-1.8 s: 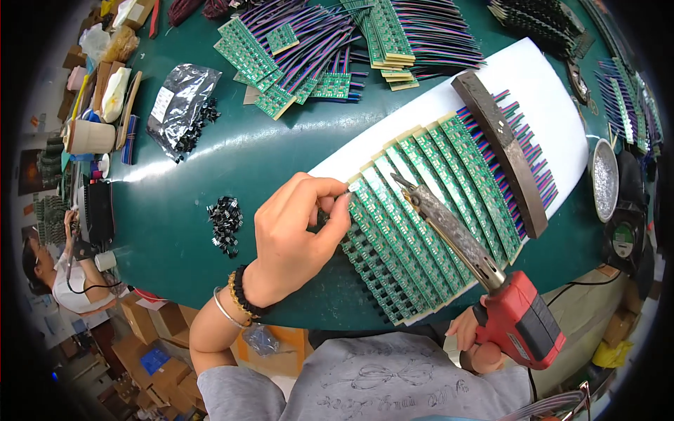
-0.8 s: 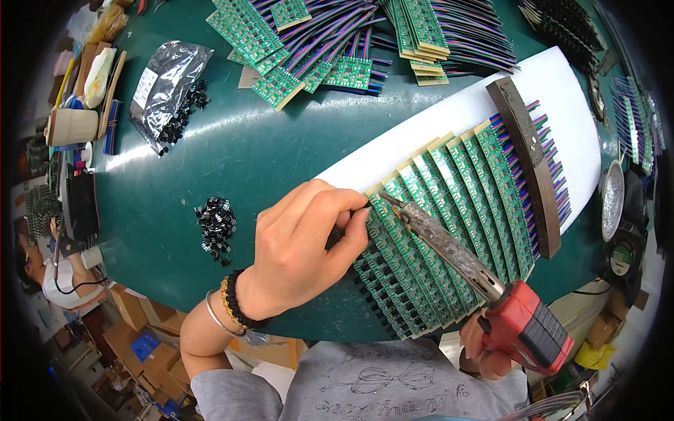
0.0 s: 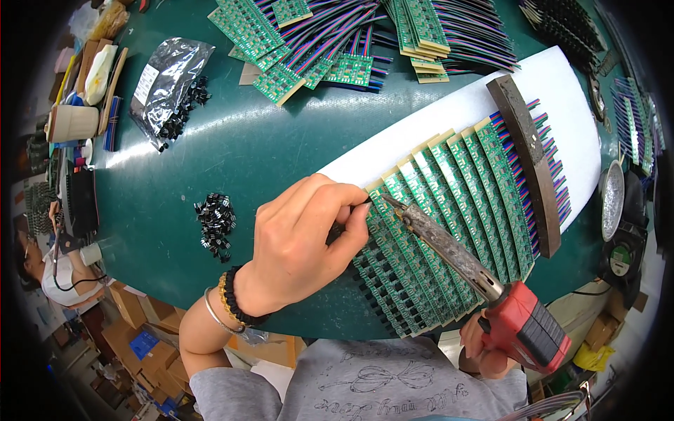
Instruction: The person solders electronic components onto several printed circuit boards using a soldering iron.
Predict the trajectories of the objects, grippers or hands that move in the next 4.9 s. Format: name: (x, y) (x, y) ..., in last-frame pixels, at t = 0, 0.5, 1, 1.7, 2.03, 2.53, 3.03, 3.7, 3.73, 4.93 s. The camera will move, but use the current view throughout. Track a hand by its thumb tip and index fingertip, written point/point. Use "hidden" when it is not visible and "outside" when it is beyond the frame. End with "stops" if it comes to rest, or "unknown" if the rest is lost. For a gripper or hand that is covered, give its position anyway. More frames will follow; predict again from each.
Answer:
red soldering gun: (511, 305) (510, 305) (504, 294) (516, 308) (501, 295) (495, 283) (502, 277) (521, 304) (521, 304) (523, 287)
small black electronic component: (369, 200) (370, 197) (370, 198) (372, 191) (364, 188) (369, 189) (369, 191) (348, 198) stops
left hand: (354, 207)/(356, 200) (355, 206)/(357, 198) (354, 205)/(355, 199) (364, 196)/(361, 188) (356, 191)/(357, 183) (361, 192)/(356, 193) (362, 193)/(358, 194) (223, 200)/(215, 194) (225, 200)/(218, 195) (274, 223)/(268, 224)
right hand: (496, 374)/(472, 331) (496, 375)/(475, 338) (491, 369)/(478, 311) (493, 380)/(484, 299) (480, 366)/(480, 288) (476, 357)/(478, 291) (465, 322)/(474, 304) (498, 368)/(496, 294) (496, 368)/(494, 295) (453, 332)/(489, 287)

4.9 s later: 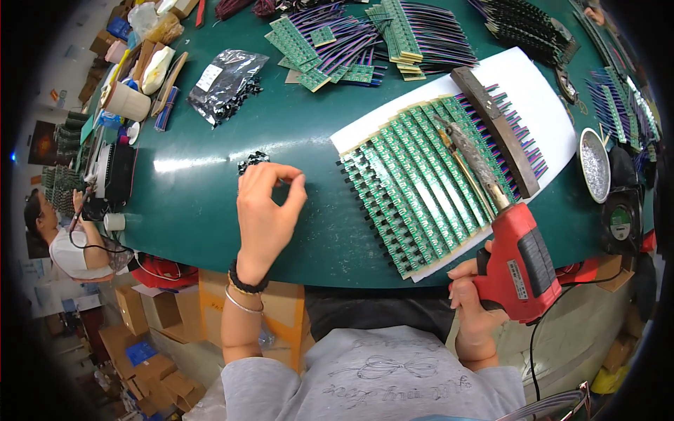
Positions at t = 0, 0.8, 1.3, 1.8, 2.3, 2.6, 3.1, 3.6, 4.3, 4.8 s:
red soldering gun: (512, 228) (498, 240) (486, 227) (501, 228) (509, 258) (503, 262) (495, 265) (496, 259) (509, 266) (521, 256)
small black electronic component: hidden hidden (430, 281) (444, 291) (374, 157) (376, 159) (377, 157) (376, 159) (376, 158) (370, 156)
left hand: (299, 181)/(294, 179) (277, 174)/(275, 167) (417, 284)/(421, 273) (416, 307)/(433, 285) (365, 167)/(364, 161) (364, 169)/(365, 161) (366, 170)/(366, 163) (367, 171)/(366, 164) (366, 168)/(365, 163) (272, 173)/(268, 162)
right hand: (453, 280)/(482, 238) (447, 294)/(467, 250) (428, 286)/(432, 271) (446, 293)/(466, 250) (506, 340)/(471, 270) (476, 313)/(473, 314) (491, 323)/(471, 305) (495, 316)/(475, 315) (486, 316)/(482, 296) (508, 317)/(497, 254)

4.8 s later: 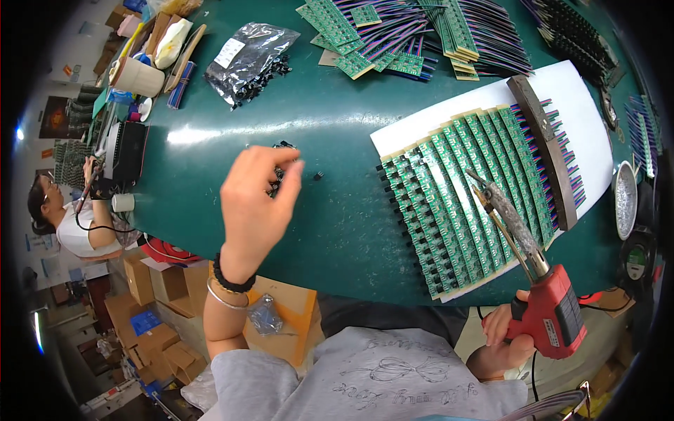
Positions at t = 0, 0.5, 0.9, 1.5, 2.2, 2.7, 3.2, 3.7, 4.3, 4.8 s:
red soldering gun: (548, 288) (522, 282) (527, 274) (540, 293) (518, 299) (520, 302) (533, 308) (524, 297) (536, 297) (541, 300)
small black electronic component: (317, 176) (404, 262) (468, 327) (416, 183) (419, 185) (422, 186) (421, 184) (425, 182) hidden hidden
left hand: (299, 166)/(296, 154) (410, 296)/(422, 290) (451, 325)/(467, 314) (414, 189)/(418, 184) (408, 186)/(414, 176) (409, 188)/(415, 178) (409, 187)/(414, 178) (411, 186)/(414, 179) (411, 180)/(412, 177) (283, 144)/(283, 137)
right hand: (525, 350)/(524, 280) (463, 328)/(484, 286) (467, 320)/(493, 281) (489, 352)/(510, 291) (512, 334)/(490, 344) (508, 337)/(490, 350) (516, 365)/(507, 311) (505, 346)/(492, 339) (506, 358)/(511, 301) (520, 358)/(519, 296)

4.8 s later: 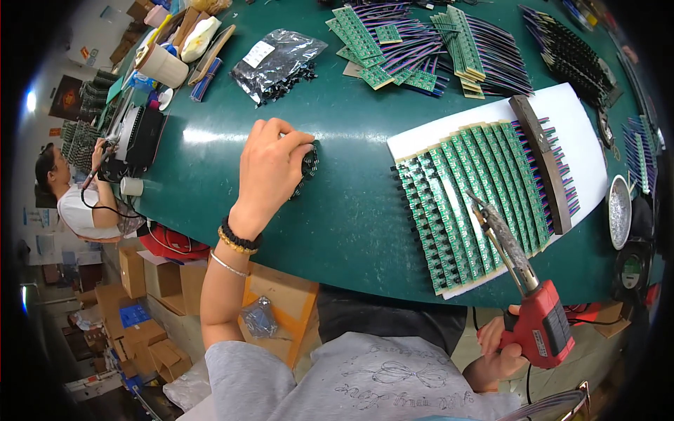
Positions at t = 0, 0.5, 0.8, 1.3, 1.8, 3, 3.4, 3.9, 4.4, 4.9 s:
red soldering gun: (538, 302) (534, 296) (532, 289) (526, 290) (523, 310) (514, 315) (510, 323) (517, 326) (515, 314) (524, 313)
small black electronic component: (315, 144) (420, 257) (482, 330) (463, 262) (433, 191) stops
left hand: (303, 145)/(304, 138) (412, 283)/(427, 274) (458, 342)/(479, 320) (432, 255)/(446, 246) (420, 195)/(426, 190) stops
right hand: (518, 356)/(516, 300) (491, 338)/(508, 295) (469, 331)/(501, 291) (476, 332)/(501, 291) (492, 358)/(491, 335) (475, 357)/(482, 351) (469, 351)/(479, 356) (479, 348)/(485, 358) (474, 352)/(480, 350) (486, 348)/(488, 353)

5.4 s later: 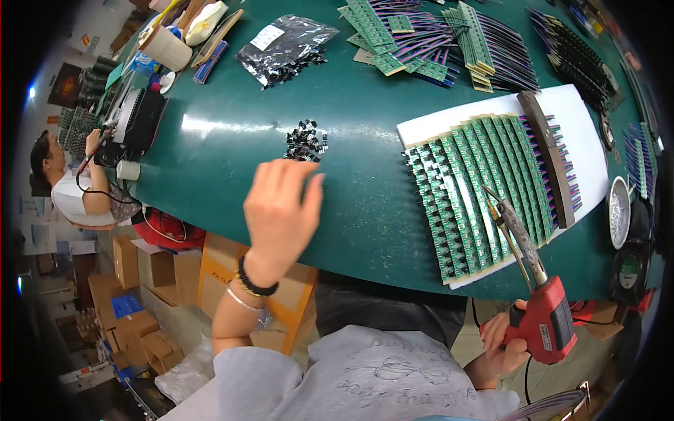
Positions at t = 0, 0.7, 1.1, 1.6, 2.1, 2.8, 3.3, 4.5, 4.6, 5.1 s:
red soldering gun: (547, 297) (520, 300) (528, 296) (519, 290) (540, 285) (551, 295) (521, 312) (519, 324) (519, 324) (597, 331)
small black electronic component: hidden hidden (322, 163) (465, 326) (476, 323) (447, 189) (446, 190) (447, 191) (447, 191) hidden
left hand: (319, 178)/(317, 168) (326, 175)/(327, 171) (311, 168)/(312, 162) (454, 324)/(460, 317) (466, 320)/(477, 309) (432, 199)/(440, 192) (432, 192)/(439, 186) (432, 195)/(436, 190) (432, 195)/(437, 190) (425, 187)/(428, 185)
right hand: (523, 352)/(521, 292) (484, 347)/(496, 293) (492, 338)/(504, 288) (456, 323)/(461, 318) (473, 322)/(508, 285) (497, 357)/(520, 285) (494, 357)/(487, 344) (490, 356)/(485, 352) (492, 355)/(485, 352) (565, 351)/(564, 321)

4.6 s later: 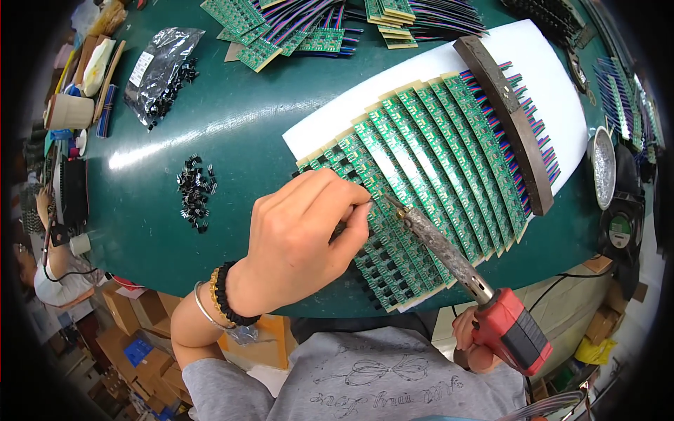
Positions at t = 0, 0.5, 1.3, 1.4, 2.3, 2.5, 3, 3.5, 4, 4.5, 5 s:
red soldering gun: (497, 310) (586, 315) (588, 274) (584, 281) (498, 280) (501, 277) (509, 286) (490, 310) (497, 316) (496, 315) (501, 312)
small black electronic component: hidden hidden (213, 216) (213, 209) (441, 332) (443, 330) (416, 279) (376, 210) (380, 211) stops
left hand: (355, 207)/(355, 205) (344, 200)/(344, 200) (209, 226)/(204, 222) (212, 218)/(206, 215) (411, 351)/(436, 338) (410, 347)/(436, 330) (376, 261)/(387, 263) (361, 215)/(365, 213) stops
right hand: (467, 354)/(465, 339) (551, 341)/(549, 304) (568, 325)/(568, 265) (558, 335)/(560, 270) (438, 327)/(468, 291) (442, 325)/(470, 291) (456, 335)/(467, 287) (472, 370)/(467, 337) (486, 369)/(470, 346) (477, 351)/(466, 346) (486, 361)/(471, 348)

